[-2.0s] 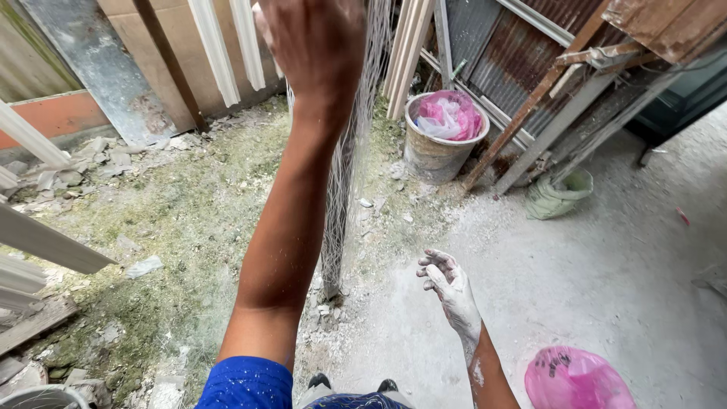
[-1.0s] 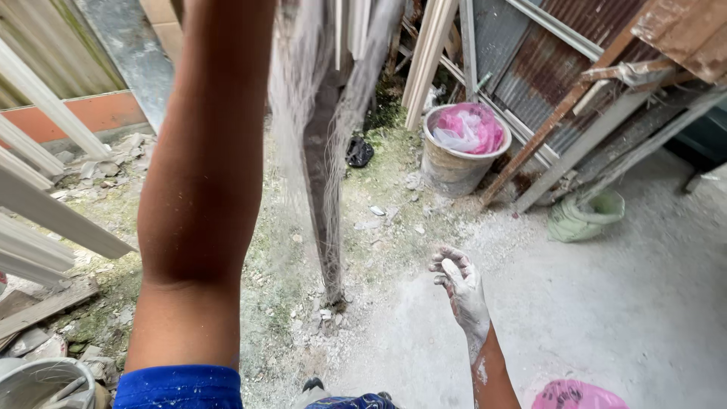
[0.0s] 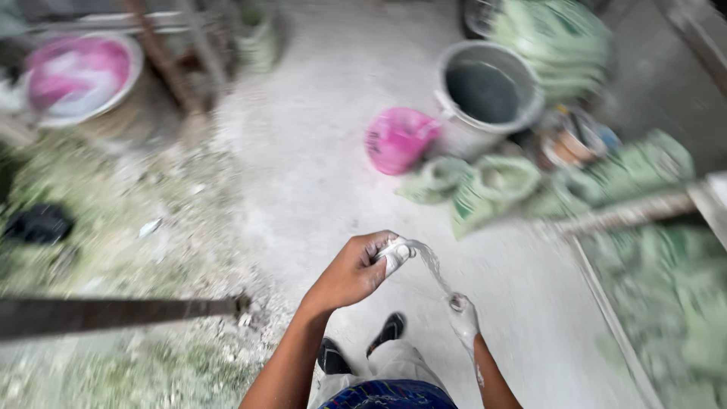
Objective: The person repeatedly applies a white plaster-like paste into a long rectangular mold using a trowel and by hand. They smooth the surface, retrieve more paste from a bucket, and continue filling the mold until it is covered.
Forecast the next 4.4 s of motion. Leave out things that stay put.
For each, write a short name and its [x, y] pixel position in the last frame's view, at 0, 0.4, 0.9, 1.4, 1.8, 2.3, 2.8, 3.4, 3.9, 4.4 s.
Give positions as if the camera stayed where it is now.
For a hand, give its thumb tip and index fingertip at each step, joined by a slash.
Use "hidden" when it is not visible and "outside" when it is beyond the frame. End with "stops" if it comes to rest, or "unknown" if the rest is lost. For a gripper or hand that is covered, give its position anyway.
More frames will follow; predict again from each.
bundle of white fiber strands: [432, 264] [534, 360] outside outside outside outside hidden hidden hidden hidden
left hand: [405, 253]/[405, 260] [577, 318]/[575, 319] outside outside outside outside unknown
right hand: [441, 296]/[441, 290] outside outside outside outside unknown

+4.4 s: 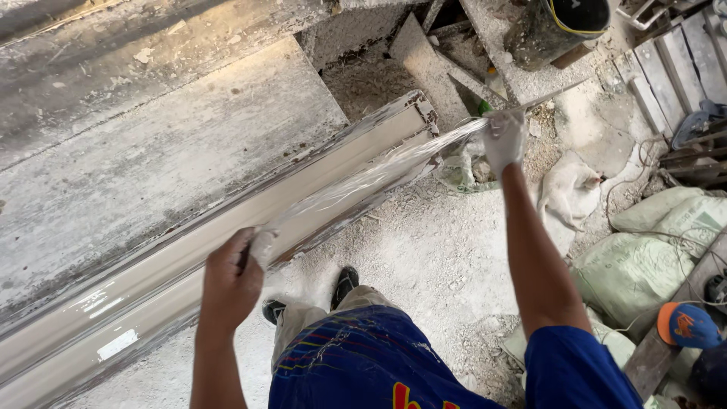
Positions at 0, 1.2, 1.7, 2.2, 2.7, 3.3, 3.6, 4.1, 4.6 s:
bundle of white fiber strands: [369, 180] [310, 211] [290, 229] [291, 235] [266, 257] [220, 281] [146, 298] [100, 321] [69, 342]
left hand: [262, 251]/[275, 233] [165, 303]/[154, 293] [170, 311]/[167, 292] [171, 311]/[174, 291] [192, 306]/[183, 290] outside outside outside outside
right hand: [486, 127]/[484, 119] [435, 160]/[444, 152] [418, 153]/[435, 147] [492, 146]/[504, 154] [296, 242]/[298, 236] [299, 245]/[296, 238] [302, 232]/[307, 215] [234, 250]/[233, 242] [218, 273]/[213, 259]

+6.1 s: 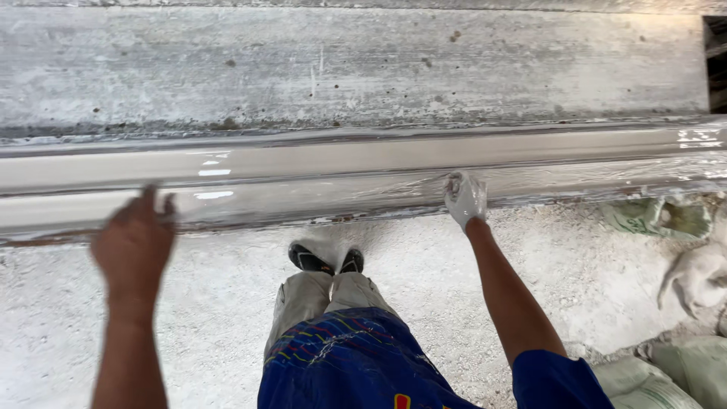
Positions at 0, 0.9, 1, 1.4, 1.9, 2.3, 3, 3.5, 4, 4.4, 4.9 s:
bundle of white fiber strands: [352, 195] [229, 220] [223, 219] [197, 212] [153, 212] [84, 221] [34, 242] [39, 243] [15, 244] [23, 245] outside
left hand: [167, 202]/[153, 194] [92, 257]/[81, 231] [79, 257]/[65, 233] outside outside outside outside outside outside outside outside
right hand: [447, 191]/[449, 178] [322, 207]/[325, 193] [323, 207]/[328, 192] [315, 205]/[323, 192] [211, 209]/[213, 198] [166, 213]/[177, 205] [83, 233]/[96, 227] [19, 235]/[17, 225] outside outside outside

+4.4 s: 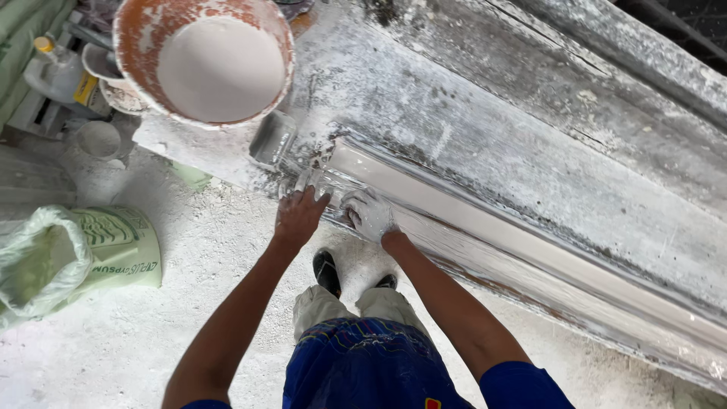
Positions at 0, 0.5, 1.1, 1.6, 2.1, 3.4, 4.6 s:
bundle of white fiber strands: [443, 250] [430, 239] hidden hidden hidden hidden hidden
left hand: [316, 207]/[327, 194] [291, 217]/[297, 200] [303, 393]/[290, 390] outside outside unknown
right hand: [352, 214]/[347, 208] [325, 193]/[321, 184] [289, 256]/[278, 252] [251, 361]/[238, 356] outside outside outside

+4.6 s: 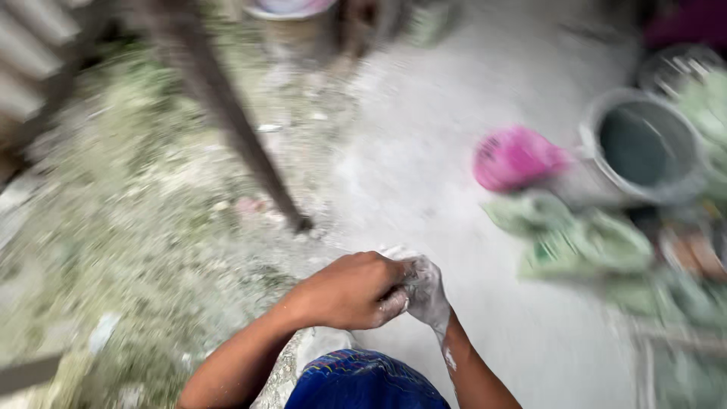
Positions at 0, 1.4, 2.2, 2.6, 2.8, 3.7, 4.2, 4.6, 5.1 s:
bundle of white fiber strands: [398, 254] outside hidden hidden hidden hidden hidden hidden hidden
left hand: [402, 297]/[402, 289] outside unknown
right hand: [387, 277]/[396, 250] outside unknown

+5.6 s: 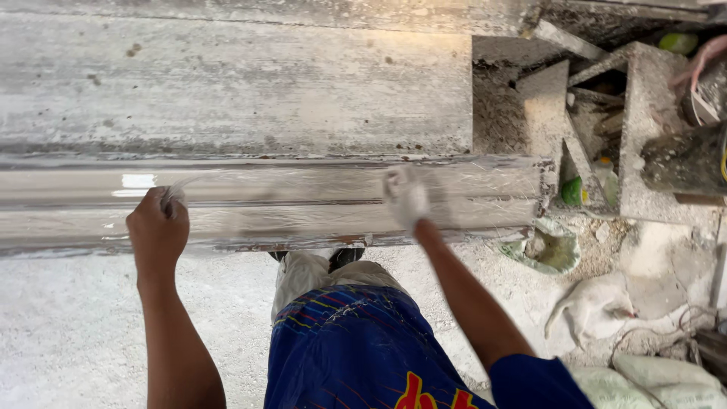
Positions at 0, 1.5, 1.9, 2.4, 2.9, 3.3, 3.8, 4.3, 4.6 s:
bundle of white fiber strands: [295, 182] [147, 164] [135, 172] [86, 187] [25, 173] [33, 171] [14, 178] outside outside
left hand: [175, 201]/[171, 192] outside outside outside outside outside outside outside outside
right hand: [395, 182]/[392, 181] [297, 181]/[309, 172] [283, 174]/[295, 176] [288, 194]/[292, 178] [246, 174]/[251, 168] [204, 167]/[211, 157] [176, 175]/[180, 167] [147, 181]/[147, 172] [78, 177]/[83, 172]

